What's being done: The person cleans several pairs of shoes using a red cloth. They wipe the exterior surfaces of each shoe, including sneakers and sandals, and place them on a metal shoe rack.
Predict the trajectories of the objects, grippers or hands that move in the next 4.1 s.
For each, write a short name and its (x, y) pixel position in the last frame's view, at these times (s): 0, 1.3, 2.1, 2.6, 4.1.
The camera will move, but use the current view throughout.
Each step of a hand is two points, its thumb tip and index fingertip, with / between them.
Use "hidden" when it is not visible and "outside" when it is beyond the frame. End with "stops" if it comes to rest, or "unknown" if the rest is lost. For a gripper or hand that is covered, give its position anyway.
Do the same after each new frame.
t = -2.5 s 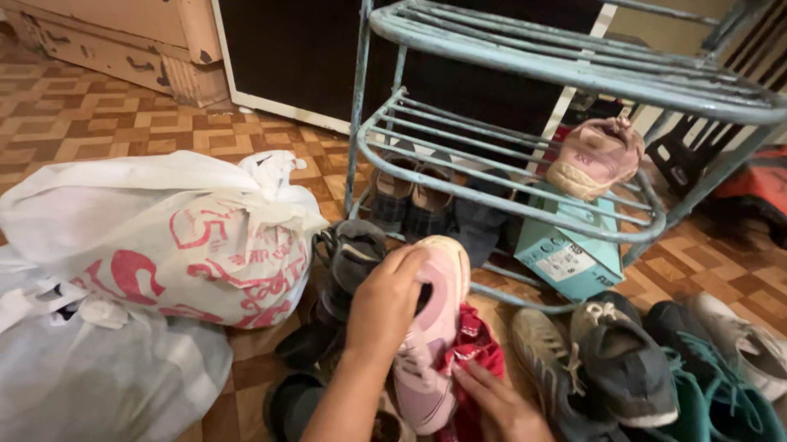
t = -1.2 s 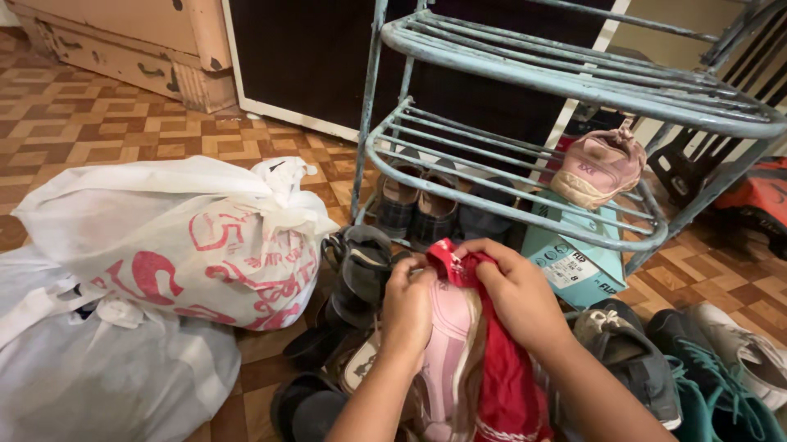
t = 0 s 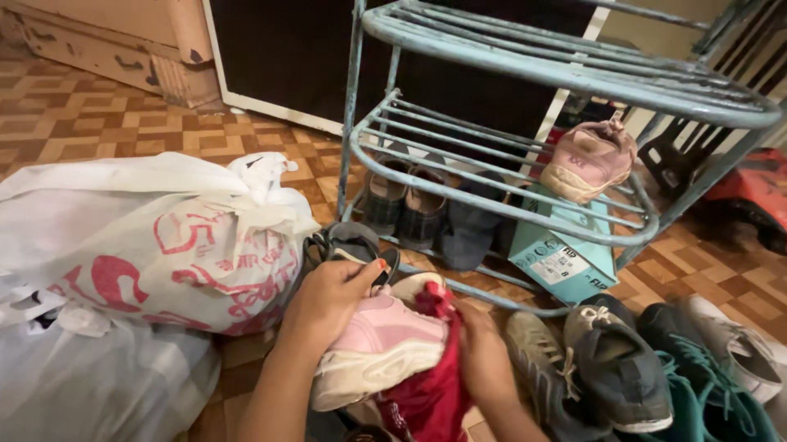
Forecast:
pink sneaker: (381, 347) (429, 342) (433, 354) (434, 363) (425, 306)
red cloth: (433, 383) (468, 383) (476, 384) (464, 374) (447, 240)
left hand: (383, 265)/(364, 296) (407, 258)/(400, 287) (419, 273)/(419, 302) (434, 280)/(426, 310) (411, 267)/(416, 255)
right hand: (465, 329)/(460, 307) (492, 307)/(490, 294) (486, 308)/(481, 299) (471, 347)/(464, 322) (464, 299)/(444, 253)

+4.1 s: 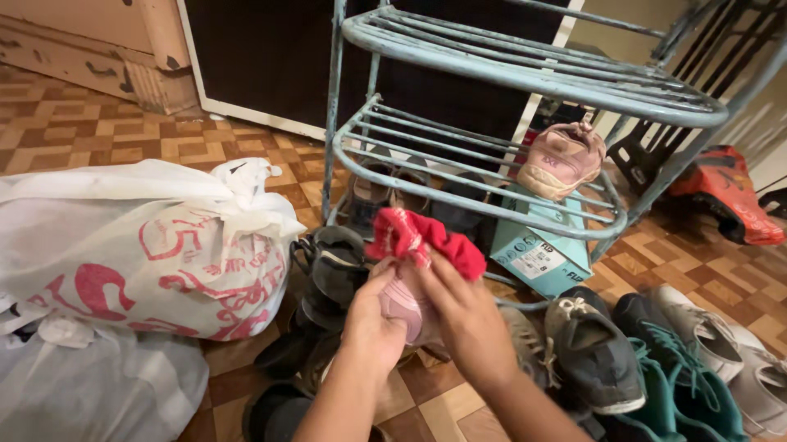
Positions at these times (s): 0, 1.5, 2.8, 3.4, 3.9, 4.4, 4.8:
pink sneaker: (406, 307) (463, 346) (442, 369) (442, 350) (452, 352) (466, 338) (458, 353)
red cloth: (424, 241) (506, 301) (481, 350) (501, 337) (467, 349) (441, 350) (506, 372)
left hand: (391, 269)/(395, 257) (414, 279)/(429, 287) (423, 344)/(416, 354) (423, 349)/(409, 350) (418, 343)/(411, 347) (403, 335)/(403, 329) (423, 353)/(415, 350)
right hand: (442, 298)/(421, 253) (540, 322)/(506, 298) (471, 307)/(479, 287) (509, 276)/(505, 274) (448, 309)/(443, 304) (465, 401)/(449, 375) (522, 351)/(510, 322)

